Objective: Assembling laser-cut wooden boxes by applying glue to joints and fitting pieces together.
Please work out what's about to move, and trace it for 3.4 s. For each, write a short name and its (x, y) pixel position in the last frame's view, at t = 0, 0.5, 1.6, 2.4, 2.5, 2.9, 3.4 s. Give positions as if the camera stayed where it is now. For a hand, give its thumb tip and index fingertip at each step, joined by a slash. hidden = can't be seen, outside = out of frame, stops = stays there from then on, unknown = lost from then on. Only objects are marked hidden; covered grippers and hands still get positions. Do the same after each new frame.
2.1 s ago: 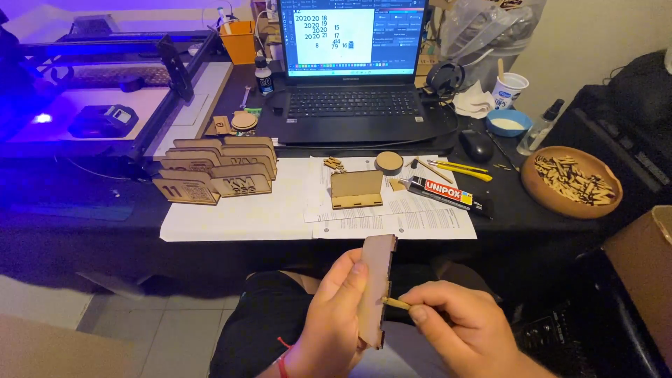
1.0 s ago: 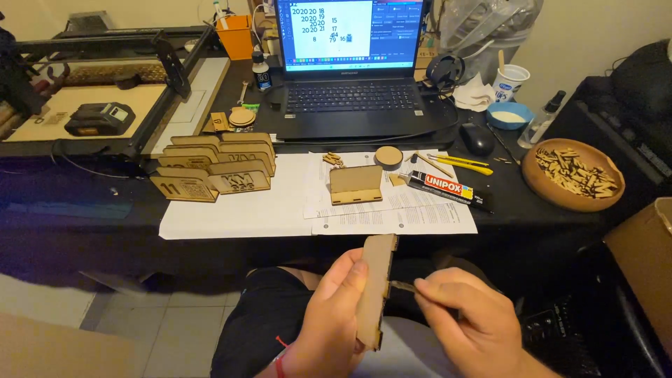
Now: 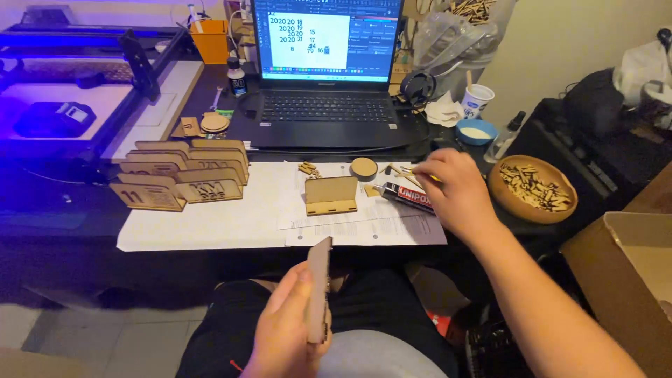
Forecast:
thin wooden glue stick: (413, 173) hidden (378, 189) (379, 177) (376, 177) (375, 175) (380, 179)
left hand: (307, 270)/(322, 262) (297, 273)/(318, 265) (295, 277)/(308, 266) (294, 279)/(310, 269) stops
right hand: (419, 179)/(415, 175) (393, 200)/(392, 202) (386, 190)/(382, 193) (388, 179)/(382, 179) (388, 175)/(384, 177) (387, 169)/(380, 175) (396, 174)/(388, 177)

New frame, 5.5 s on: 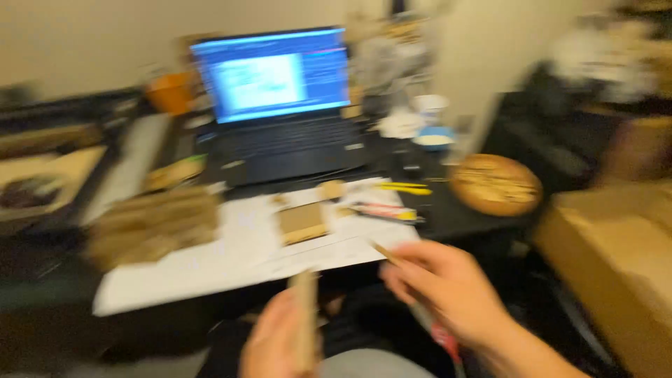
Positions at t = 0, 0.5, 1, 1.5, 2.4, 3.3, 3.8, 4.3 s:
tabbed wooden panel: (304, 320) (296, 334) (292, 337) (293, 343) (297, 349) (303, 360) (303, 363) (315, 366)
thin wooden glue stick: (385, 253) (314, 303) (316, 324) (324, 331) (344, 293) (352, 302) (338, 346) (357, 354)
left hand: (304, 302)/(314, 290) (278, 305)/(298, 297) (278, 310)/(298, 298) (281, 311)/(300, 301) (288, 319)/(310, 311) (293, 333)/(314, 333) (294, 333)/(317, 336) (299, 345)/(318, 338)
right hand: (392, 267)/(380, 259) (339, 314)/(325, 304) (346, 330)/(330, 319) (351, 334)/(333, 329) (374, 311)/(357, 293) (378, 311)/(358, 303) (368, 345)/(347, 335) (385, 357)/(364, 340)

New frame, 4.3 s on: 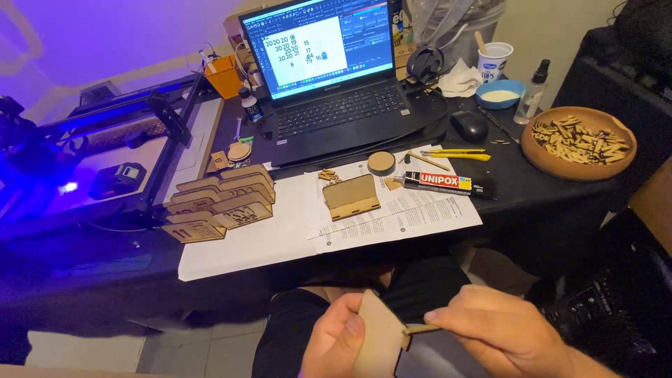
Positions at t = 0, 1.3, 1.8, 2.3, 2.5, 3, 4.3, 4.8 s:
tabbed wooden panel: (380, 336) (358, 286) (357, 281) (342, 283) (343, 284) (347, 283) (278, 230) (314, 196)
thin wooden glue stick: (422, 329) (436, 339) (418, 333) (421, 334) (419, 335) (422, 330) (421, 199) (404, 195)
left hand: (362, 316)/(382, 309) (330, 272)/(350, 266) (329, 269)/(348, 258) (312, 275)/(326, 258) (312, 278)/(325, 261) (317, 273)/(334, 260) (266, 235)/(266, 221) (305, 203)/(301, 188)
right hand: (454, 335)/(429, 316) (450, 341)/(443, 336) (427, 342)/(423, 332) (433, 346)/(424, 343) (431, 343)/(423, 345) (444, 343)/(434, 330) (433, 206)/(430, 204) (415, 201)/(413, 197)

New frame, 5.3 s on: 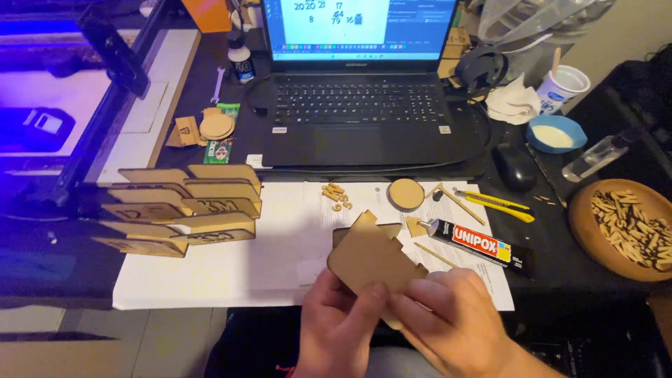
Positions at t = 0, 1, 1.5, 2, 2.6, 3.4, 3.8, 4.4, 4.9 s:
tabbed wooden panel: (373, 262) (370, 250) (368, 248) (368, 249) (369, 248) (369, 250) (370, 251) (369, 253) (358, 242)
slotted wooden stand with number 14 panel: (386, 230) (386, 230) (386, 230) (386, 230) (386, 230) (386, 230) (386, 230) (367, 240) (354, 225)
left hand: (377, 286)/(372, 262) (338, 255)/(348, 241) (338, 256)/(348, 242) (335, 260)/(341, 252) (329, 268)/(339, 268) (329, 269)/(338, 266) (329, 269)/(336, 267) (339, 261)/(337, 263) (330, 243)/(331, 237)
right hand: (394, 322)/(392, 300) (402, 248)/(393, 240) (397, 247)/(390, 238) (398, 256)/(393, 250) (398, 267)/(403, 259) (413, 269)/(406, 262) (417, 268)/(406, 261) (403, 264)/(407, 246) (397, 292)/(393, 282)

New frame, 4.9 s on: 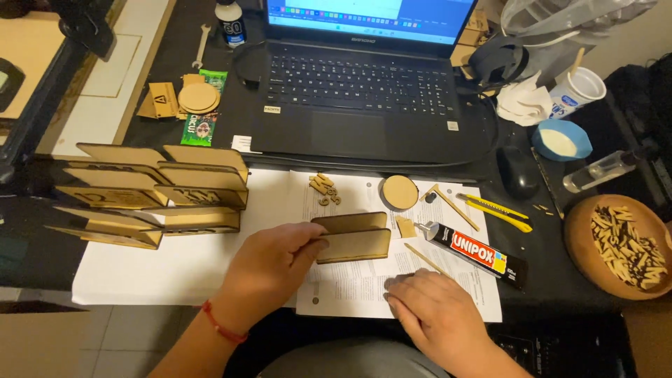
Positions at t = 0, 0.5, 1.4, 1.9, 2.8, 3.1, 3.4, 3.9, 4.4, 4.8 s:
tabbed wooden panel: (354, 246) (367, 250) (415, 340) hidden hidden (415, 330) (384, 297) (370, 303) (362, 311) (372, 285)
slotted wooden stand with number 14 panel: (351, 226) (362, 230) (419, 293) (429, 314) (427, 330) (406, 289) (378, 273) (367, 276) (357, 280) (374, 262)
left hand: (324, 246)/(325, 237) (333, 253)/(331, 246) (367, 324)/(378, 327) (416, 374)/(398, 271) outside/(392, 286) (392, 332)/(375, 256) (356, 285)/(344, 239) (350, 279)/(340, 237) (345, 313)/(324, 243) (194, 256)/(182, 221)
right hand: (391, 301)/(388, 289) (388, 305)/(389, 276) (457, 347)/(448, 245) (495, 311)/(463, 255) (462, 351)/(444, 274) (431, 336)/(434, 233) (406, 299)/(405, 236) (380, 308)/(402, 236) (389, 292)/(395, 232) (402, 264)/(401, 226)

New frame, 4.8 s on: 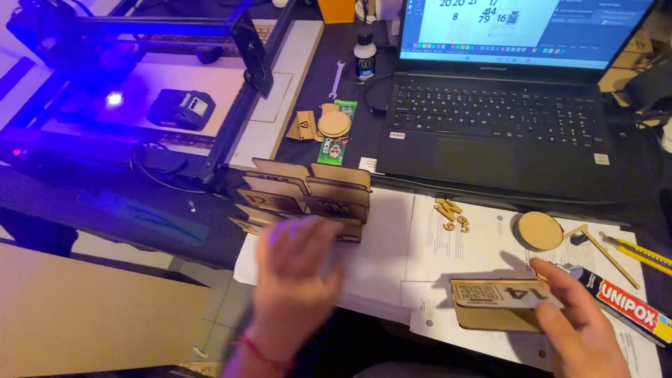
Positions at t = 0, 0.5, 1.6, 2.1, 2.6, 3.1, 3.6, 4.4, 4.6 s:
tabbed wooden panel: (498, 319) (482, 300) hidden hidden hidden hidden (488, 303) stops
slotted wooden stand with number 14 panel: (501, 295) (482, 284) hidden hidden hidden hidden (483, 283) stops
wooden stand marked KM 656: (344, 230) (351, 243) outside outside outside outside (396, 349) (337, 234) (334, 248)
left hand: (343, 259)/(339, 229) (333, 238)/(339, 227) outside/(653, 355) outside/(588, 348) outside/(603, 362) outside/(497, 346) (331, 366)/(341, 339) (276, 262)/(261, 220) (287, 278)/(278, 263)
right hand: (538, 304)/(535, 263) (521, 283)/(518, 268) outside outside/(606, 372) outside outside/(632, 346) (451, 342)/(451, 335) (372, 253)/(367, 238) (365, 281)/(360, 264)

